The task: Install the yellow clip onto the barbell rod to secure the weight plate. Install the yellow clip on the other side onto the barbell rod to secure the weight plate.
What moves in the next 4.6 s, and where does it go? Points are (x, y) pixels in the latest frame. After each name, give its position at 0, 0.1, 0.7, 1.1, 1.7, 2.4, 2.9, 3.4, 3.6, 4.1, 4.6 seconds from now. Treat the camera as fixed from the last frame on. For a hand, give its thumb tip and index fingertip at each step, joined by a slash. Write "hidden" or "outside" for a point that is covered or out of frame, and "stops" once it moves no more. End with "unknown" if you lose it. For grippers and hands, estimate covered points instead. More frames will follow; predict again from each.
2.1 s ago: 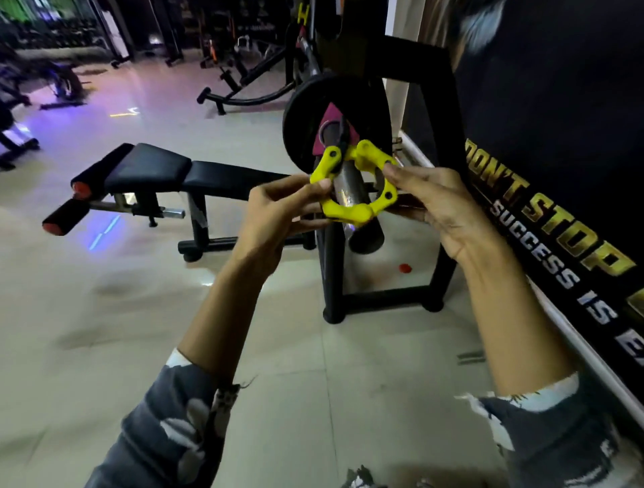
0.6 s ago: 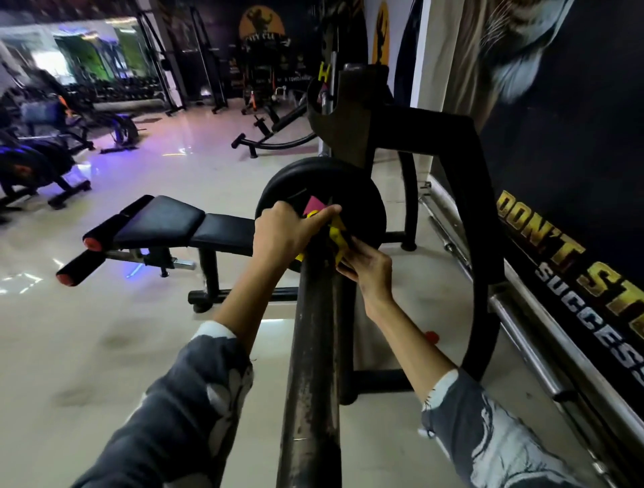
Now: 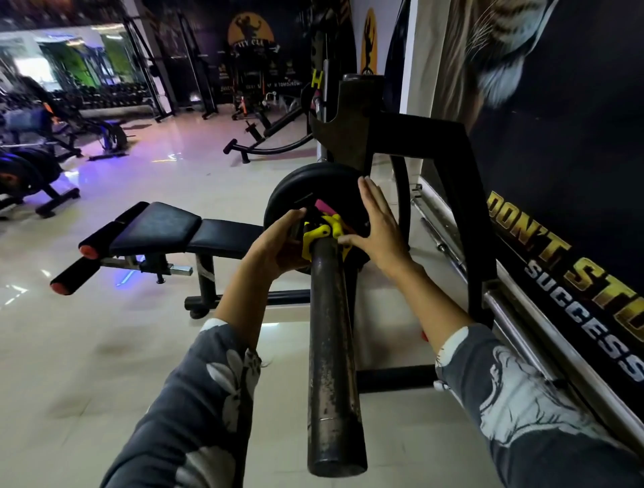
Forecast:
left hand: (307, 215)/(314, 228) (304, 221)/(307, 235) (308, 244)/(304, 253) (305, 362)/(291, 329) outside outside outside outside outside outside outside
right hand: (337, 237)/(361, 177) (338, 238)/(364, 179) (343, 241)/(363, 200) (362, 359)/(376, 317) outside outside outside outside outside outside (2, 206)/(11, 207)

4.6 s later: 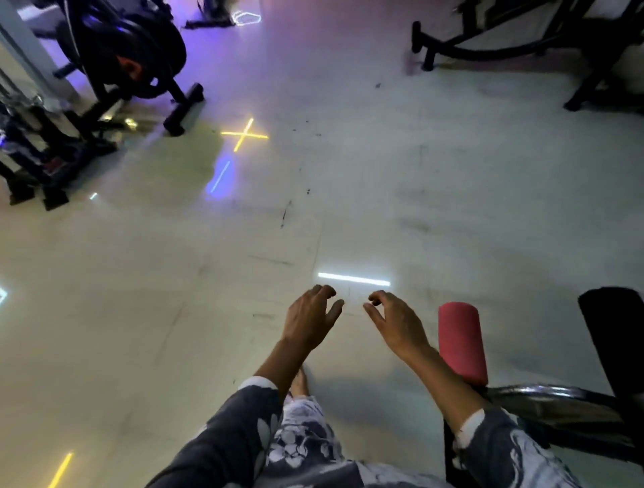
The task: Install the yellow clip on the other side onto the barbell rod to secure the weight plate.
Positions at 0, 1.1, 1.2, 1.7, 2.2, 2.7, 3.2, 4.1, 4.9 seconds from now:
left hand: (342, 299)/(334, 292) (537, 106)/(530, 110) (562, 97)/(554, 101) outside outside outside outside outside outside
right hand: (366, 303)/(369, 298) (551, 110)/(549, 119) (572, 103)/(570, 111) outside outside outside outside outside outside

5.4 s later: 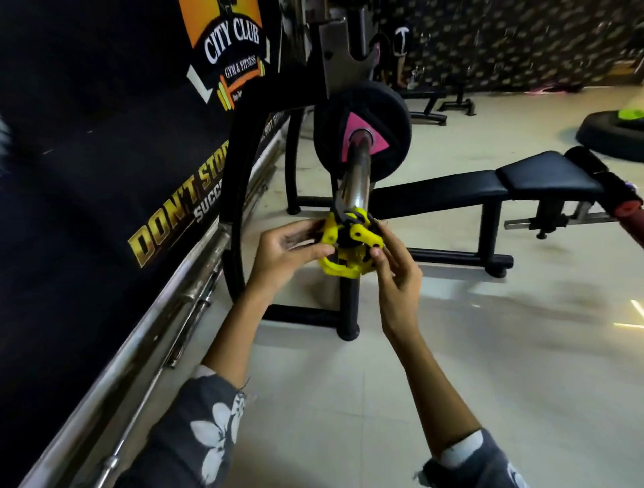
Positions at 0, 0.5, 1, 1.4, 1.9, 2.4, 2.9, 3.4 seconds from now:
yellow barbell clip: (348, 244) (358, 183) (362, 141) (362, 138) stops
left hand: (329, 254)/(325, 216) (344, 180)/(342, 161) (353, 137)/(339, 114) (356, 136)/(349, 78) (353, 138)/(346, 79) (352, 137)/(345, 80) (353, 138)/(345, 81) (343, 155)/(334, 135)
right hand: (370, 250)/(379, 221) (373, 195)/(380, 177) (374, 153)/(378, 142) (387, 118)/(362, 150) (358, 102)/(360, 136) (376, 123)/(367, 145) (377, 135)/(373, 146) (372, 159)/(379, 154)

